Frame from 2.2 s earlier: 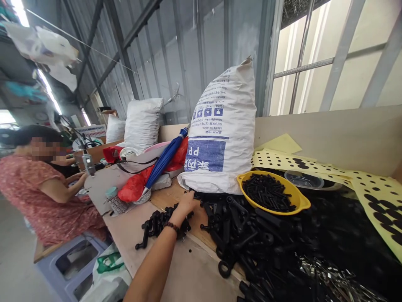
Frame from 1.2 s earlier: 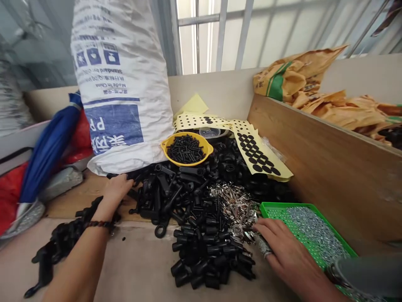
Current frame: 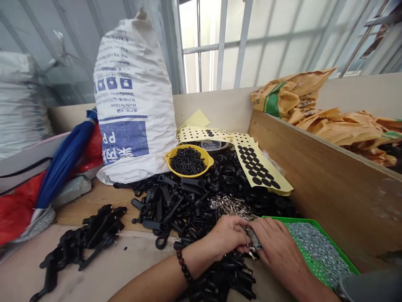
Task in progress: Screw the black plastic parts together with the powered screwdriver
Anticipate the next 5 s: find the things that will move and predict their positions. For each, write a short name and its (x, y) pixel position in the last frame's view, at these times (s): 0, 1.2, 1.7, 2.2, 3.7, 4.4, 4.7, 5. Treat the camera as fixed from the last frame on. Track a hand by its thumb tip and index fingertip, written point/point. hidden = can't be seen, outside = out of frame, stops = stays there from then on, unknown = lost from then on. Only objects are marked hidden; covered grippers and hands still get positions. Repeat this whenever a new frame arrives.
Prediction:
black round plastic cap: hidden hidden (226, 244) (232, 259) (244, 273) (244, 275) (246, 274) (254, 282)
small silver metal strip: (251, 249) hidden hidden outside (257, 276) (253, 275) (252, 277) (257, 293)
left hand: (247, 243)/(255, 232) (189, 198)/(191, 201) (214, 244)/(231, 239) (244, 276)/(242, 255) (258, 292)/(249, 260) (252, 287)/(251, 267) (244, 285)/(252, 269) (253, 294)/(261, 287)

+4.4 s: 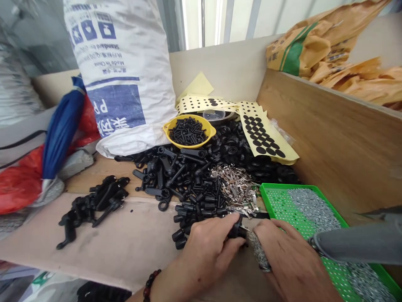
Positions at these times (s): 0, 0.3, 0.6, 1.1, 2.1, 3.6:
black round plastic cap: (236, 229) (237, 228) (245, 234) (260, 265) (266, 278) (244, 282)
small silver metal strip: (244, 229) (243, 231) (246, 242) (252, 262) (260, 275) hidden
left hand: (242, 238)/(243, 223) (235, 236)/(243, 224) (243, 243)/(251, 238) (261, 264)/(269, 262) (270, 287)/(276, 292) (253, 283)/(253, 274)
right hand: (262, 246)/(249, 243) (265, 246)/(247, 244) (267, 260)/(252, 262) (291, 282)/(259, 255) (281, 290)/(259, 264) (265, 300)/(247, 284)

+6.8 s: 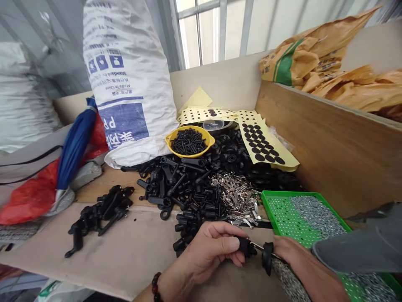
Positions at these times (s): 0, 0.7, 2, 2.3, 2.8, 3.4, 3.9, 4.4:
black cylindrical plastic sleeve: (245, 247) (256, 258) (263, 265) (256, 259) (266, 264) (262, 262) (252, 258) (256, 260)
left hand: (242, 243)/(244, 238) (256, 243)/(256, 262) (258, 273)/(273, 272) (262, 261)/(263, 257) (261, 269)/(276, 269) (262, 272)/(271, 267) (260, 265)/(260, 259) (259, 277)/(265, 274)

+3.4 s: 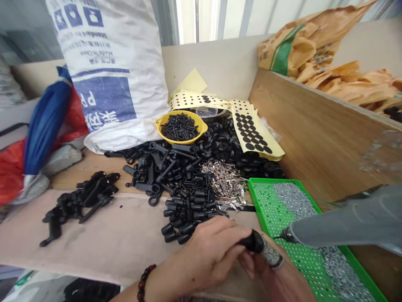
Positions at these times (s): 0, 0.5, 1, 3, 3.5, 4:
black round plastic cap: (257, 242) (250, 241) (252, 240) hidden (243, 220) (245, 223)
black cylindrical plastic sleeve: (246, 242) (237, 239) (241, 240) hidden (230, 214) (233, 219)
black plastic crank arm with ring end: hidden hidden hidden hidden (204, 189) (217, 220)
left hand: (247, 250)/(255, 245) (245, 244)/(245, 239) (244, 255)/(249, 252) (167, 181)/(178, 173) (197, 186)/(189, 180) (219, 234)/(228, 212)

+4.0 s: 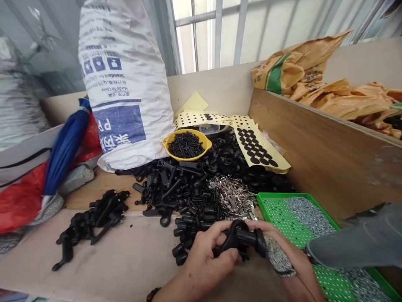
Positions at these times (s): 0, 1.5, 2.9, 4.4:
black round plastic cap: (260, 242) (268, 245) (275, 255) (263, 251)
black cylindrical plastic sleeve: (247, 238) (251, 235) (257, 243) hidden
black plastic crank arm with ring end: (231, 239) (252, 260) (259, 262) (249, 255)
left hand: (234, 255)/(240, 231) (261, 274)/(263, 244) (264, 282)/(268, 264) (255, 267)/(256, 246)
right hand: (258, 245)/(246, 232) (266, 251)/(258, 248) (275, 265)/(267, 259) (272, 266)/(263, 267)

